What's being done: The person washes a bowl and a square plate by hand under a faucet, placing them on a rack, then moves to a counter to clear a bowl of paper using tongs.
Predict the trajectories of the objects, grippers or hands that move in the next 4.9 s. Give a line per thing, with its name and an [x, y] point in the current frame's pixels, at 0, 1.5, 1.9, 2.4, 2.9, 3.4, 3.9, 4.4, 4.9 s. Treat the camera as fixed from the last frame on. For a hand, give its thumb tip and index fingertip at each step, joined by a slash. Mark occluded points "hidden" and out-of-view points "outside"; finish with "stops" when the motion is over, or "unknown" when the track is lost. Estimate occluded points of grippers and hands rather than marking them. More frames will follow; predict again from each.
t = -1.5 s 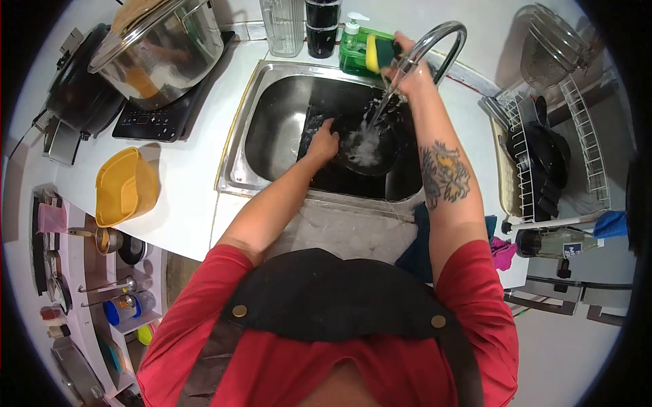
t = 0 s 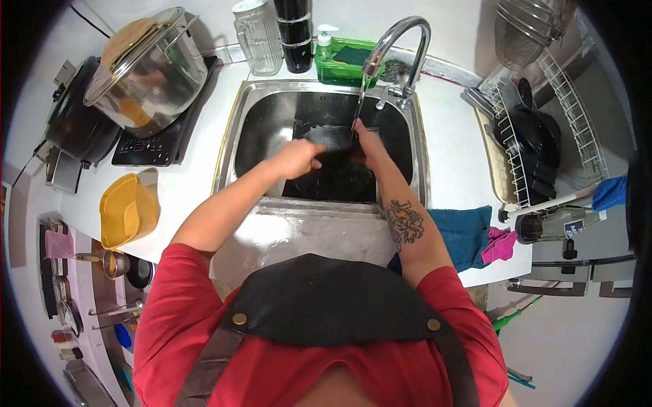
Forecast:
round black bowl: [336, 151] [353, 133] [343, 134] [342, 145] [346, 139] [342, 138] [348, 142] [355, 131] [376, 164]
left hand: [317, 163]/[322, 151] [354, 124]/[345, 121] [355, 150]/[350, 117] [356, 150]/[358, 118] [359, 153]/[362, 128] [365, 160]/[366, 128] [350, 176]/[343, 148] [328, 157]/[329, 156] [358, 163]/[354, 153]
right hand: [353, 121]/[352, 130] [382, 119]/[368, 117] [372, 127]/[353, 126] [373, 129]/[360, 126] [382, 130]/[366, 127] [380, 130]/[361, 128] [385, 128]/[368, 127] [375, 132]/[376, 128] [388, 134]/[381, 148]

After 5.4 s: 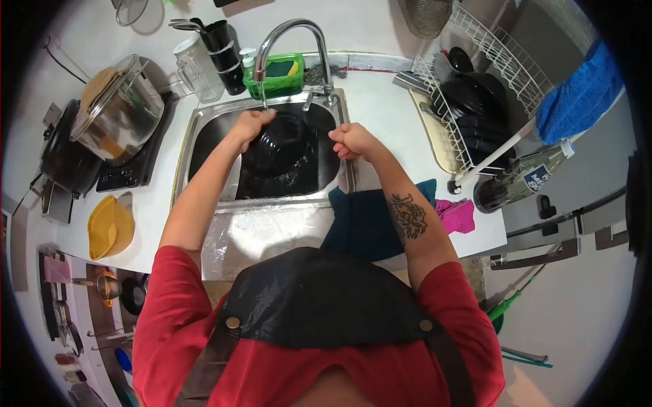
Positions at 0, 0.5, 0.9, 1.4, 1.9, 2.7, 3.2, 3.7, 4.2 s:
round black bowl: [277, 144] [283, 148] [326, 106] [444, 88] [465, 87] [462, 96] stops
square black plate: [277, 178] [277, 178] [277, 178] [277, 178] [277, 178] [277, 178] [278, 163] [270, 159] [263, 150]
left hand: [274, 111]/[273, 120] [276, 131]/[273, 136] [301, 97]/[301, 99] [408, 67]/[416, 70] [446, 78]/[453, 79] [294, 181]/[289, 169] [275, 195]/[286, 184] [246, 171]/[254, 162] [245, 117]/[250, 117]
right hand: [328, 131]/[331, 136] [384, 95]/[388, 93] [463, 106]/[471, 106] [498, 81]/[490, 90] [486, 63]/[496, 81] [325, 104]/[326, 107] [246, 106]/[246, 111] [241, 102]/[242, 112] [251, 92]/[248, 99]

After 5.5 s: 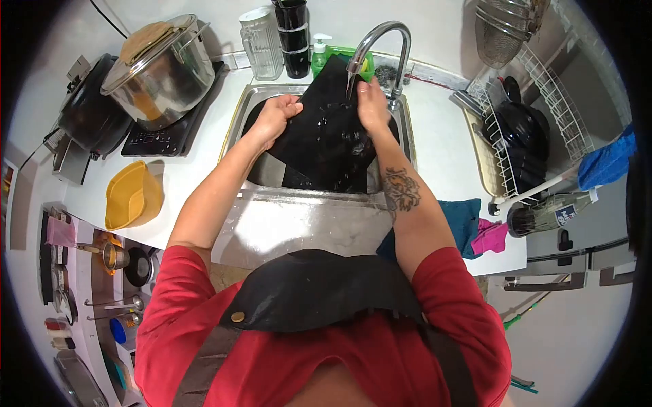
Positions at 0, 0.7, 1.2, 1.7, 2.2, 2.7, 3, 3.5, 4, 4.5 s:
square black plate: [326, 127] [326, 147] [331, 157] [340, 151] [342, 149] [341, 149] [336, 152] stops
left hand: [303, 104]/[307, 106] [287, 178]/[302, 167] [368, 131]/[358, 103] [315, 108]/[309, 113] [312, 111]/[308, 115] [311, 98]/[307, 104] [352, 141]/[339, 109] [316, 101]/[305, 106] [313, 107]/[306, 108] [309, 107]/[306, 106]
right hand: [361, 81]/[374, 76] [391, 133]/[368, 135] [400, 133]/[376, 128] unknown

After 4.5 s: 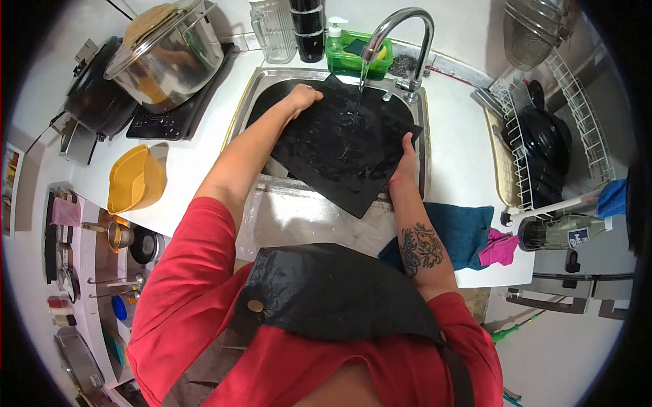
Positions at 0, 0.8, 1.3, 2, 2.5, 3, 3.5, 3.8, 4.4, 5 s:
square black plate: [344, 143] [347, 146] [340, 120] [320, 126] [348, 118] [443, 109] hidden hidden [591, 75] [592, 106]
left hand: [321, 94]/[318, 93] [365, 121]/[364, 90] [294, 125]/[287, 130] [286, 130]/[282, 143] [303, 139]/[301, 149] [321, 147]/[314, 152] [327, 156]/[322, 158] [324, 158]/[318, 158] stops
right hand: [411, 128]/[388, 121] [415, 129]/[390, 118] [390, 86]/[389, 89] [348, 102]/[347, 90] [382, 82]/[384, 73] [480, 67]/[476, 52] unknown

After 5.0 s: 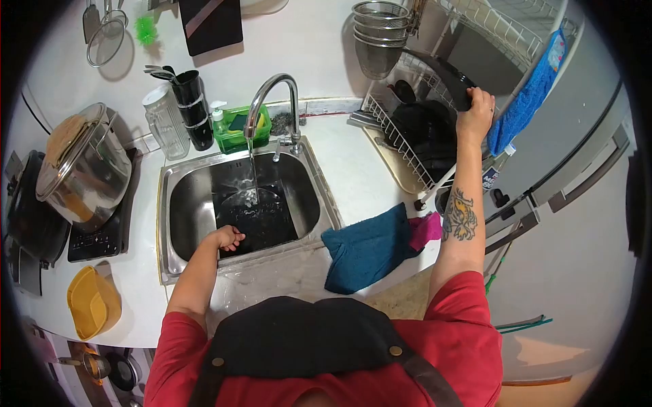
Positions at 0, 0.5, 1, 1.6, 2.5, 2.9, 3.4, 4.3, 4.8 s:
square black plate: [255, 215] [255, 215] [245, 214] [250, 195] [241, 209] [232, 211] [247, 208] [232, 212] [238, 219]
left hand: [244, 233]/[239, 234] [256, 236]/[251, 229] [251, 250]/[260, 228] [243, 245]/[255, 231] [223, 177]/[226, 181] [208, 194]/[212, 197] [266, 162]/[243, 144] [247, 195]/[226, 204] [280, 260]/[283, 231]
right hand: [468, 95]/[470, 88] [474, 102]/[476, 91] [258, 182]/[256, 185] [240, 156]/[237, 163] [234, 162]/[232, 169] [238, 145]/[246, 138] [281, 155]/[276, 157] [291, 172]/[275, 183] [302, 176]/[278, 181]

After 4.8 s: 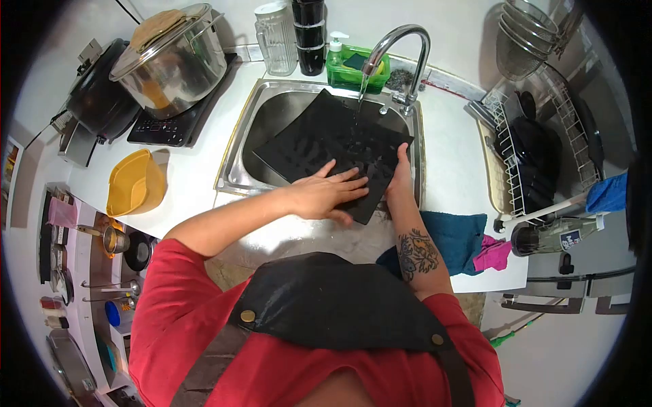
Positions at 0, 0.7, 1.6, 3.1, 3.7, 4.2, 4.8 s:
square black plate: [336, 151] [346, 146] [313, 137] [331, 149] [324, 140] [308, 126] [416, 167]
left hand: [348, 215]/[364, 186] [355, 183]/[350, 151] [279, 116]/[280, 117] [308, 138]/[306, 132] [294, 128]/[292, 127] [275, 134]/[275, 126] [329, 202]/[338, 162]
right hand: [405, 139]/[379, 134] [411, 139]/[386, 127] [362, 118]/[369, 118] [329, 118]/[320, 127] [373, 120]/[381, 106] [367, 94]/[339, 126] [495, 172]/[488, 166]

